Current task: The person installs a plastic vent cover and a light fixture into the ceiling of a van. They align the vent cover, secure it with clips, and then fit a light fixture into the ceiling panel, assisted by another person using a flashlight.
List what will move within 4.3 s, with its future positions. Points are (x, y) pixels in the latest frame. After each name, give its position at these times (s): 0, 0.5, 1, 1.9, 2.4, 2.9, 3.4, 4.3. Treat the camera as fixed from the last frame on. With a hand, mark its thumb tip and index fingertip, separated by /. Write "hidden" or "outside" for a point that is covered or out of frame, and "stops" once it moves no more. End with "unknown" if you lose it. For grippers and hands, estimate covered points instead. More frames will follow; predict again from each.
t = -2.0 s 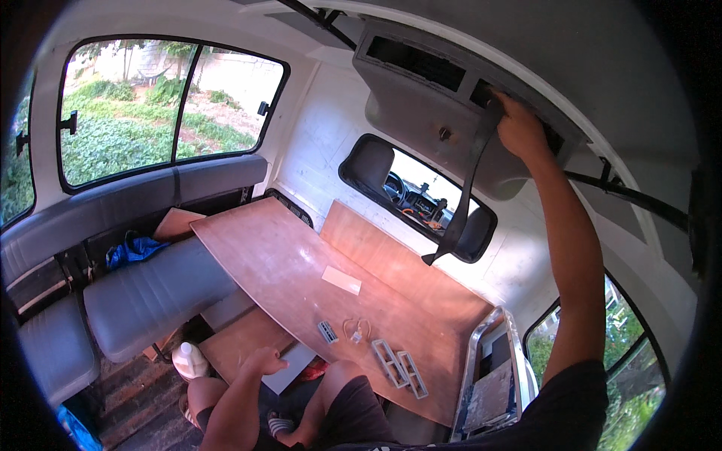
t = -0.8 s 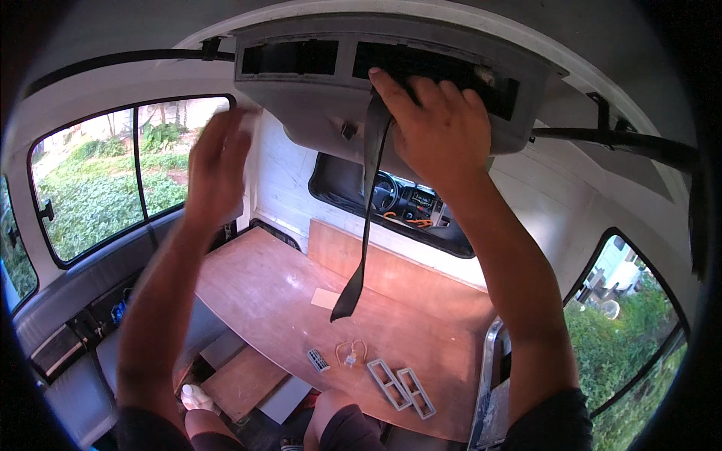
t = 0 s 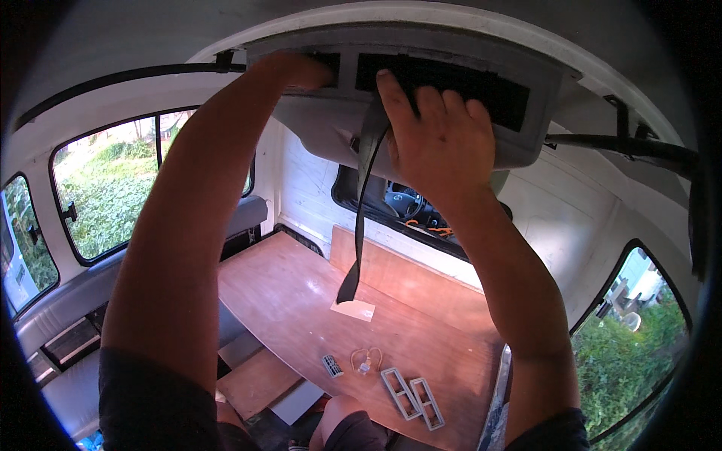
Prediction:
black foam strip: (361, 203) (371, 208) (371, 230) (405, 383) (482, 344) (438, 373) stops
left hand: (328, 86)/(317, 76) (343, 85)/(337, 76) (326, 91)/(318, 90) (338, 81)/(332, 85) (325, 83)/(322, 84) unknown
right hand: (405, 129)/(385, 79) (403, 138)/(383, 85) (395, 150)/(382, 109) (407, 388)/(389, 377) (495, 328)/(495, 324) (485, 350)/(491, 345) (399, 137)/(410, 96) (406, 129)/(430, 103)

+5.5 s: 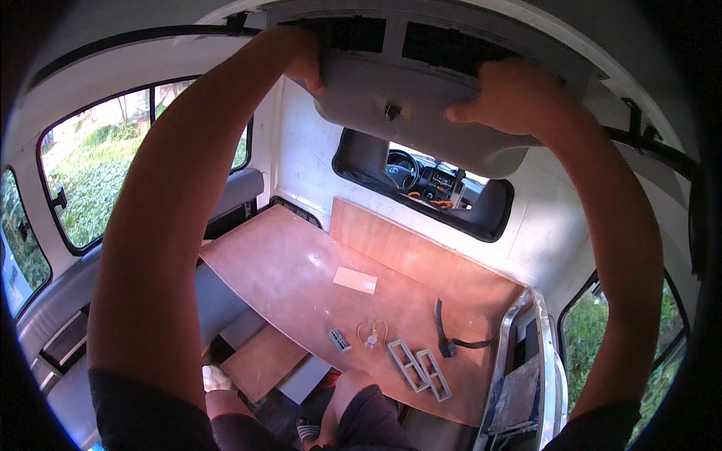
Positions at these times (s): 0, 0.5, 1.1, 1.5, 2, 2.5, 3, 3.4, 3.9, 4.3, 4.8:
left hand: (311, 91)/(305, 61) (277, 72)/(300, 51) (280, 85)/(303, 51) (284, 86)/(282, 61) (294, 86)/(294, 62) (325, 59)/(323, 52) (352, 53)/(348, 61) (357, 45)/(349, 44) (367, 54)/(358, 50) (386, 53)/(380, 47) (397, 57)/(376, 56)
right hand: (456, 113)/(492, 96) (477, 120)/(483, 63) (472, 119)/(482, 71) (473, 118)/(483, 71) (447, 117)/(471, 88) (416, 80)/(434, 85) (429, 95)/(431, 85) (413, 75)/(426, 74) (411, 87)/(425, 89) (404, 55)/(417, 74) (404, 58)/(419, 57)

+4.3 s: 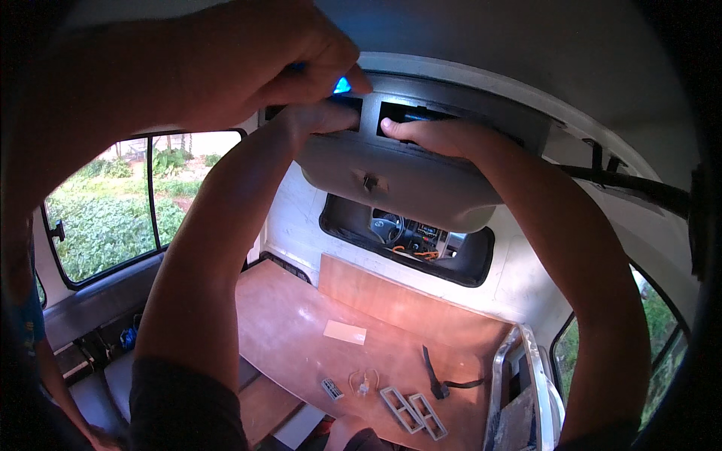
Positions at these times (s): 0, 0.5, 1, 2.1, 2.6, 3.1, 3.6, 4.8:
grey rectangular vent frame: (426, 416) (426, 416) (426, 416) (426, 416) (426, 416) (426, 416) (426, 416) (426, 397)
left hand: (365, 124)/(360, 116) (375, 127)/(357, 124) (322, 117)/(325, 102) (328, 154)/(318, 122) (337, 159)/(323, 128) (340, 160)/(331, 121) (280, 414)/(267, 387) (282, 431)/(274, 421)
right hand: (380, 127)/(394, 141) (380, 131)/(395, 125) (388, 118)/(404, 112) (495, 203)/(493, 167) (491, 203)/(484, 152) (474, 207)/(463, 138) (383, 436)/(386, 421) (414, 426)/(434, 415)

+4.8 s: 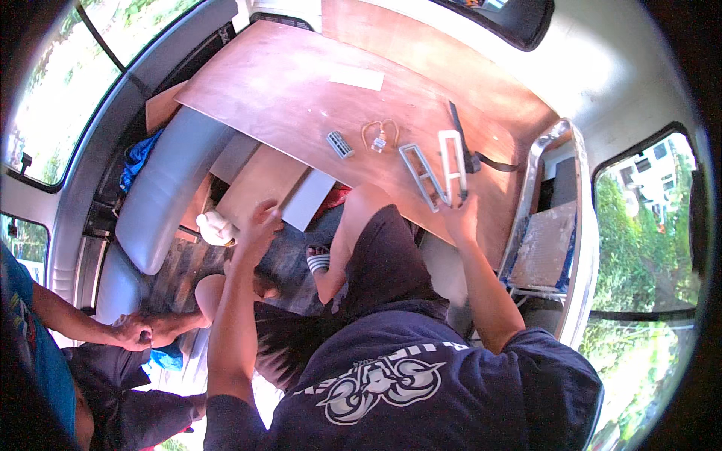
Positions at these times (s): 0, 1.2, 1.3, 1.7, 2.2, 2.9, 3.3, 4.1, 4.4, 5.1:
grey rectangular vent frame: (453, 168) (275, 202) (277, 204) (277, 207) (278, 210) (283, 212) (282, 207) (302, 221) (301, 222) (265, 193)
small grey louvered vent insert: (340, 143) (296, 162) (288, 167) (298, 163) (296, 175) (306, 177) (293, 179) (295, 192) (289, 190) (255, 187)
left hand: (281, 213)/(275, 201) (253, 160)/(279, 147) (256, 160)/(280, 145) (253, 160)/(278, 150) (263, 161)/(290, 165) (261, 158)/(286, 168) (262, 156)/(284, 159) (278, 161)/(300, 171) (273, 162)/(296, 172) (243, 188)/(263, 163)
right hand: (437, 204)/(460, 194) (318, 177)/(318, 127) (312, 186)/(309, 130) (333, 156)/(305, 137) (318, 180)/(306, 155) (326, 157)/(323, 151) (307, 169)/(311, 149) (302, 167)/(307, 162) (294, 171)/(299, 163) (275, 193)/(265, 160)

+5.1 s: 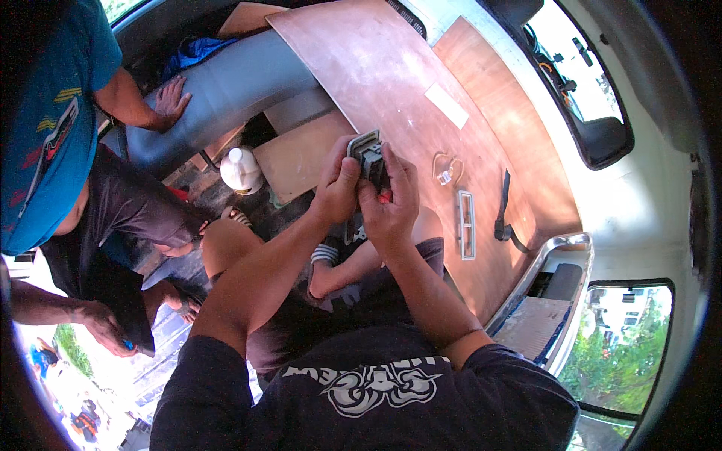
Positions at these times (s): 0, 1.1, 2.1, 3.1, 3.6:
grey rectangular vent frame: (364, 175) (364, 209) (392, 183) (360, 156) (368, 160)
small grey louvered vent insert: (372, 167) (368, 186) (396, 157) (361, 135) (372, 137)
left hand: (349, 157)/(367, 142) (367, 152)/(384, 160) (376, 169)/(380, 178) (361, 159)/(363, 165) (373, 160)/(373, 166)
right hand: (370, 180)/(385, 144) (379, 174)/(378, 158) (390, 197)/(378, 180) (603, 156)/(635, 143) unknown

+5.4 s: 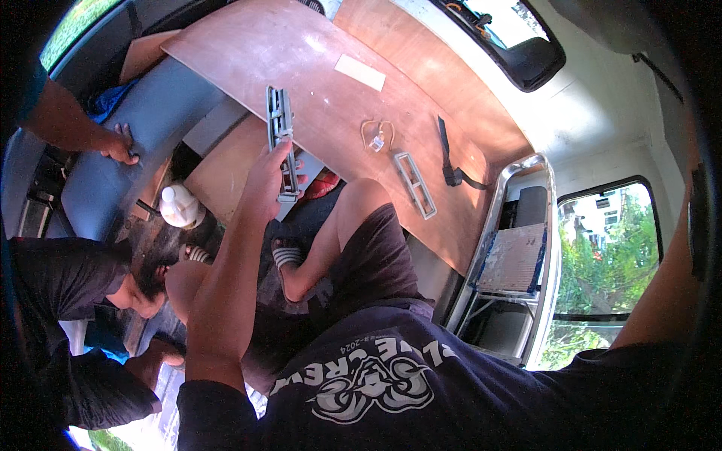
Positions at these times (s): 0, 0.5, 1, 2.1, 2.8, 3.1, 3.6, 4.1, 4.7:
grey rectangular vent frame: (282, 144) (285, 139) (290, 136) (281, 138) (285, 139) (285, 140) (287, 147) (296, 139) (299, 143)
small grey louvered vent insert: (279, 116) (280, 111) (286, 112) (277, 113) (283, 115) (282, 114) (284, 122) (294, 113) (298, 115)
left hand: (283, 136)/(292, 149) (291, 131)/(298, 143) (297, 136)/(304, 142) (280, 138)/(284, 144) (287, 138)/(290, 143) (286, 137)/(290, 141) (290, 143)/(293, 152) (302, 137)/(302, 143) (304, 139)/(306, 145)

